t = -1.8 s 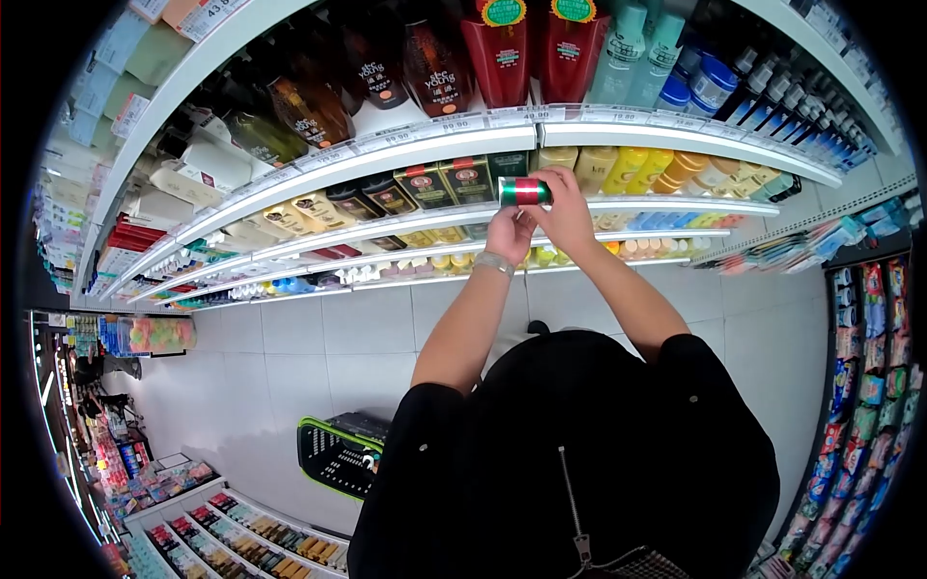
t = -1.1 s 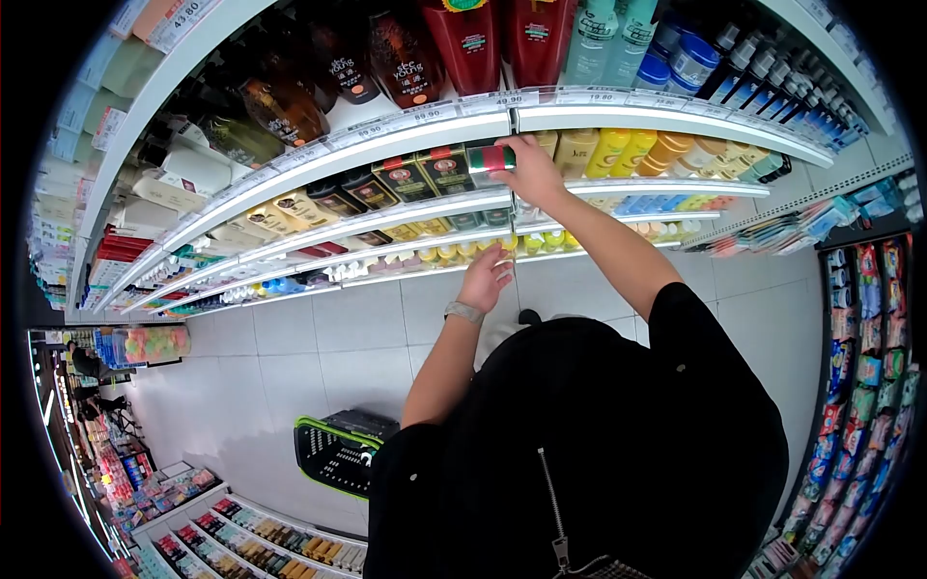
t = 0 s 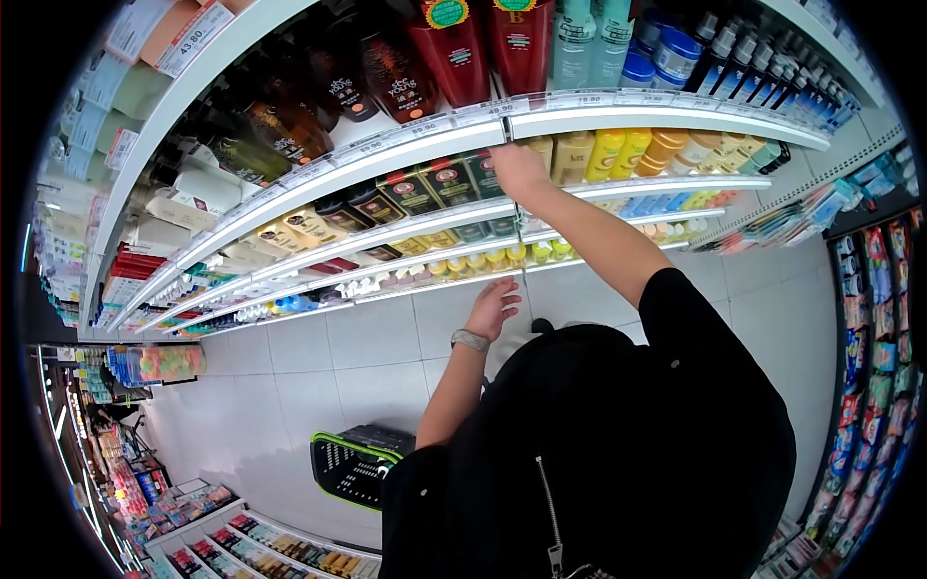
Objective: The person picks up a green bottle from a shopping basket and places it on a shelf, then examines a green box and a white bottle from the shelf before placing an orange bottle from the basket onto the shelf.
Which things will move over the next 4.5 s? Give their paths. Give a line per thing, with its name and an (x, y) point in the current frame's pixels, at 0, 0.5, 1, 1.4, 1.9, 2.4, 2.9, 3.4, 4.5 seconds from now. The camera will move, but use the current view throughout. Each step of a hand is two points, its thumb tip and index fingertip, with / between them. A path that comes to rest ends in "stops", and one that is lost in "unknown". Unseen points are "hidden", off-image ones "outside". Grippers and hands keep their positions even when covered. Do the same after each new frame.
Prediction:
left hand: (508, 282)/(513, 279) (503, 275)/(505, 271) (501, 270)/(507, 266) (502, 272)/(506, 269) (504, 274)/(509, 271) (499, 283)/(504, 279) (469, 341)/(473, 336) (398, 397)/(406, 388) (354, 526)/(344, 521)
right hand: (500, 164)/(500, 165) (497, 163)/(501, 163) (494, 164)/(503, 163) (498, 162)/(504, 161) (496, 161)/(502, 157) (498, 175)/(494, 155) (489, 310)/(473, 268) (439, 395)/(407, 360) (400, 519)/(388, 516)

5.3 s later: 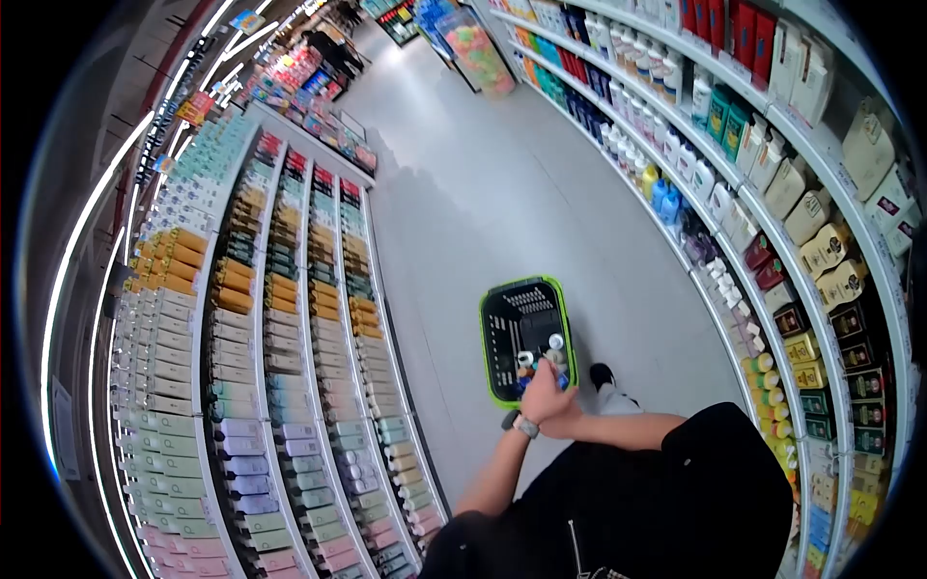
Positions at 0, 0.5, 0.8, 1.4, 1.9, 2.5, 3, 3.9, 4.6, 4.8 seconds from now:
white pump bottle with maroon label: (524, 360) (524, 360) (524, 360) (524, 360) (524, 360) (529, 355) (527, 357) (512, 332) (504, 372) (538, 388)
left hand: (575, 388)/(553, 371) (542, 359)/(534, 351) (506, 411)/(508, 416) (486, 385)/(488, 390) (512, 378)/(512, 378) (525, 369)/(522, 359) (527, 365)/(519, 353) (504, 334)/(495, 325) (481, 371)/(492, 361) (504, 366)/(525, 349)
right hand: (530, 410)/(527, 392) (555, 357)/(553, 331) (557, 354)/(561, 315) (560, 374)/(574, 364) (523, 384)/(528, 382) (580, 395)/(584, 396) (578, 389)/(581, 390) (554, 346)/(554, 341) (472, 391)/(493, 367) (492, 410)/(523, 398)

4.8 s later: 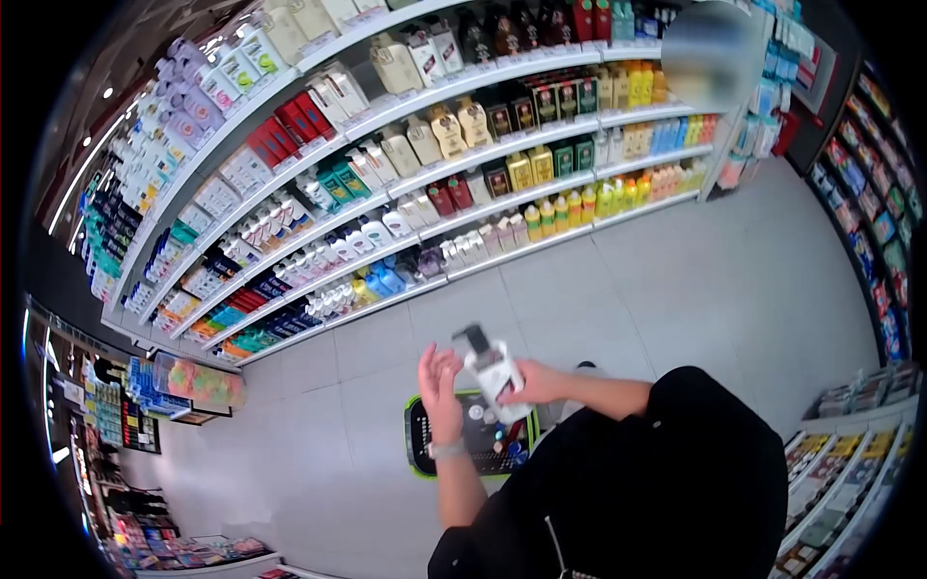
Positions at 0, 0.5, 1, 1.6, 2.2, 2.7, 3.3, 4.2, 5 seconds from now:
white pump bottle with maroon label: (497, 379) (563, 299) (603, 284) (635, 267) (577, 228) (506, 215) (505, 190) (476, 63) (448, 43)
left hand: (448, 364)/(436, 343) (553, 290)/(530, 271) (603, 228)/(587, 232) (653, 257)/(640, 252) (594, 246)/(585, 235) (508, 240)/(504, 225) (493, 202)/(497, 192) (479, 90)/(464, 86) (475, 71)/(457, 61)
right hand: (502, 402)/(496, 375) (571, 303)/(562, 288) (622, 284)/(609, 267) (652, 259)/(641, 251) (584, 203)/(574, 216) (500, 189)/(497, 191) (501, 164)/(500, 163) (466, 53)/(473, 39) (449, 43)/(453, 26)

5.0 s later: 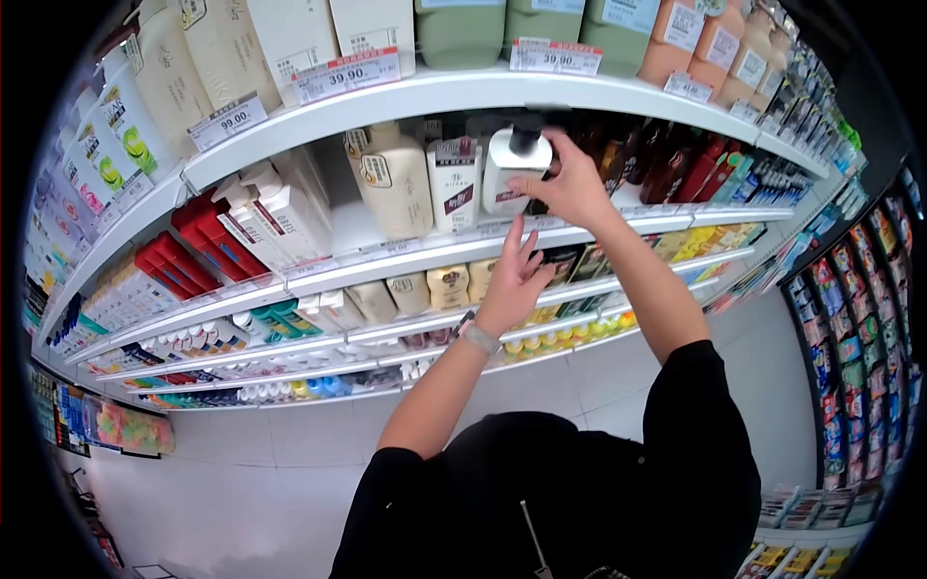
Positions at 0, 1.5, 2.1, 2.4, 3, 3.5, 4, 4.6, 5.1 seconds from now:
left hand: (551, 268)/(518, 217) (541, 327)/(547, 306) (538, 336)/(547, 317) (544, 346)/(552, 326) (540, 370)/(549, 348) (533, 372)/(540, 355) (526, 373)/(531, 357) (522, 370)/(527, 355) (516, 372)/(523, 354)
right hand: (519, 183)/(535, 141) (521, 164)/(531, 134) (524, 167)/(538, 151) (523, 166)/(533, 141) (536, 114)/(535, 103) (502, 87)/(505, 74) (523, 81)/(523, 74) (520, 85)/(513, 72) (523, 79)/(517, 67)

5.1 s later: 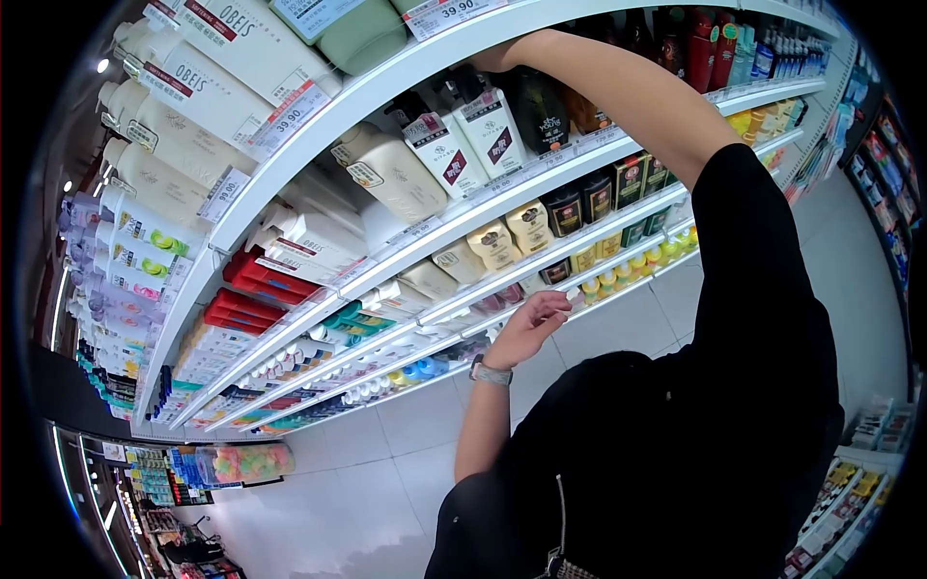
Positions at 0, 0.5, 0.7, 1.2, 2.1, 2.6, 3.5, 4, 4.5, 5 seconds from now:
left hand: (561, 318)/(565, 298) (560, 319)/(563, 301) (559, 319)/(562, 300) (551, 316)/(554, 301) (543, 313)/(546, 299) (543, 314)/(544, 300) (548, 316)/(549, 303) (544, 316)/(545, 306) (540, 317)/(542, 305) (536, 319)/(539, 308)
right hand: (445, 40)/(437, 32) (442, 43)/(439, 35) (443, 47)/(441, 38) (422, 44)/(423, 34) (412, 47)/(411, 35) (411, 48)/(409, 35) (383, 69)/(380, 51) (380, 66)/(377, 46) stops

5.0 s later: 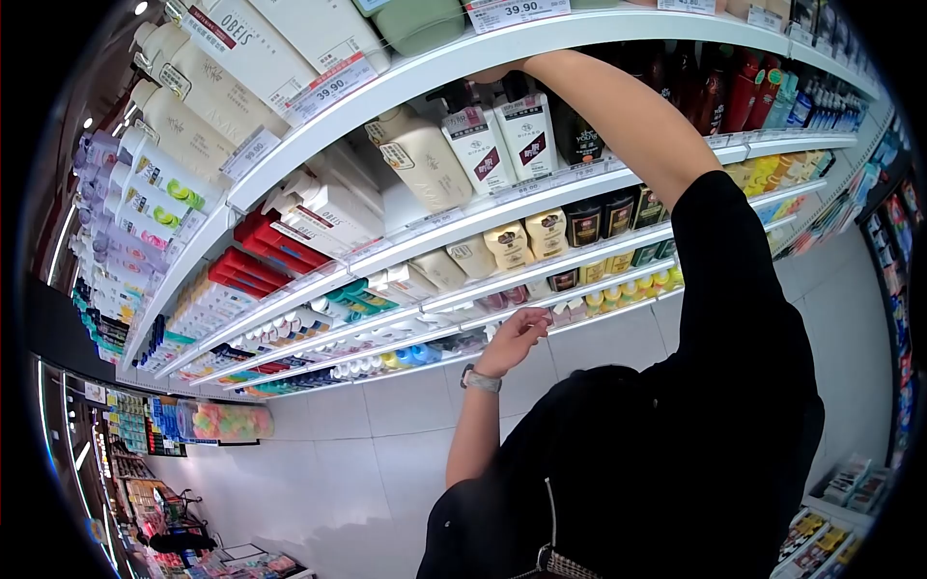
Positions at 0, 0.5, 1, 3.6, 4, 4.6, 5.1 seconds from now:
right hand: (429, 52)/(426, 26) (426, 55)/(422, 27) (466, 115)/(464, 79) unknown

